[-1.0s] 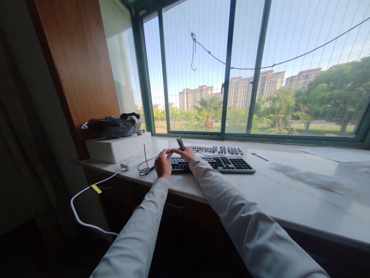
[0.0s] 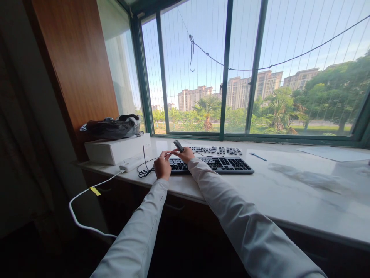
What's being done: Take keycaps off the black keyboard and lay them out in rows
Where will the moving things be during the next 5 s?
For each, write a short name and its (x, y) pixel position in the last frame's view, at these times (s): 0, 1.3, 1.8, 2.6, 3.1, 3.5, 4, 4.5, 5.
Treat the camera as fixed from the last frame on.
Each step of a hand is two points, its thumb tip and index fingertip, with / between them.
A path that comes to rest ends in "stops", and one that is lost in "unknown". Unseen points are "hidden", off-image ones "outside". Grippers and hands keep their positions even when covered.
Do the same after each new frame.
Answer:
dark keycap puller: (179, 146) (185, 140) (188, 140) (185, 145) (185, 146) (186, 144) (182, 141) (184, 142) (188, 145)
left hand: (169, 154)/(170, 153) (181, 158)/(179, 166) (183, 162)/(181, 167) (182, 161)/(181, 168) (181, 161)/(180, 168) (181, 161)/(180, 167) (179, 159)/(178, 166) (173, 158)/(172, 165) (166, 162)/(168, 162)
right hand: (171, 152)/(173, 152) (182, 144)/(187, 145) (188, 145)/(193, 143) (188, 147)/(190, 144) (188, 148)/(190, 145) (187, 146)/(190, 144) (185, 144)/(185, 145) (176, 145)/(178, 147) (179, 144)/(178, 148)

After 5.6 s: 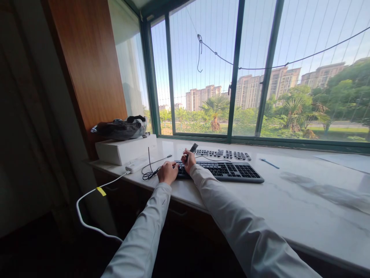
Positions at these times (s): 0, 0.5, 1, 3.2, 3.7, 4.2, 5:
dark keycap puller: (193, 149) (191, 148) (189, 148) hidden (180, 150) (185, 150) (173, 161)
left hand: (178, 164)/(178, 166) (178, 164)/(178, 166) (178, 164)/(178, 166) (177, 167)/(177, 166) (176, 167)/(177, 165) (177, 166)/(176, 166) (168, 163)/(170, 159)

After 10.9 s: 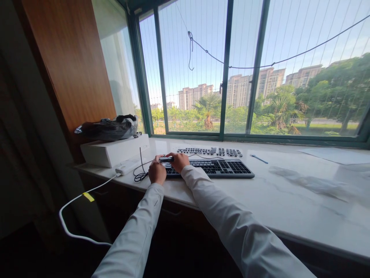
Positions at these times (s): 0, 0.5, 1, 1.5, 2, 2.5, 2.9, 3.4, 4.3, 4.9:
dark keycap puller: (166, 160) (166, 159) (166, 159) (172, 153) (188, 139) (185, 142) (184, 144) (185, 144) (186, 140) (183, 148)
left hand: (159, 162)/(163, 156) (159, 162)/(163, 156) (159, 162)/(163, 156) (164, 158)/(166, 161) (169, 162)/(169, 170) (168, 163)/(170, 170) (168, 163)/(170, 170) (169, 163)/(170, 171) (166, 163)/(166, 166) (167, 164)/(166, 166)
right hand: (169, 160)/(166, 155) (169, 160)/(167, 155) (169, 160)/(167, 155) (171, 155)/(173, 154) (188, 144)/(191, 140) (185, 146)/(187, 144) (185, 148)/(186, 147) (186, 148)/(188, 147) (178, 139)/(177, 145) (174, 147)/(174, 152)

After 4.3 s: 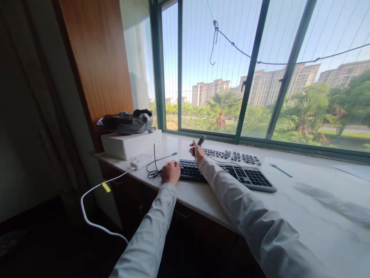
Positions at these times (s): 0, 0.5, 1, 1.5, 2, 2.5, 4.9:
dark keycap puller: (201, 141) (197, 149) (194, 149) (192, 148) (191, 148) (182, 150) (181, 149)
right hand: (193, 139)/(190, 146) (188, 147)/(187, 152) (186, 148)/(185, 153) (183, 149)/(184, 154) (181, 148)/(184, 156) (174, 152)/(178, 160) (176, 150)/(177, 157)

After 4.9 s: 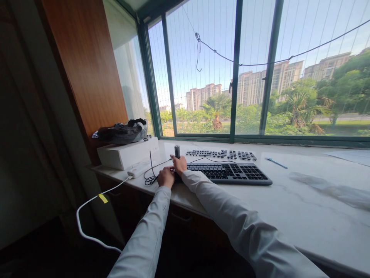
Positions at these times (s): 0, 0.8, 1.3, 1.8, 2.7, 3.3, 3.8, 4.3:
dark keycap puller: (177, 152) (172, 154) (180, 151) (185, 148) (174, 162) (187, 147) (195, 143) (190, 143)
black keycap: hidden hidden hidden hidden (170, 166) (183, 151) (194, 149) (190, 148)
left hand: (173, 171)/(174, 168) (173, 171)/(172, 171) (176, 171)/(176, 169) (174, 167)/(174, 168) (167, 165)/(168, 165) (173, 165)/(175, 172) (175, 168)/(176, 175) (175, 169)/(178, 176)
right hand: (172, 154)/(173, 161) (168, 158)/(171, 166) (174, 153)/(176, 161) (180, 149)/(181, 158) (171, 167)/(175, 164) (183, 153)/(187, 153) (194, 149)/(199, 147) (189, 148)/(194, 146)

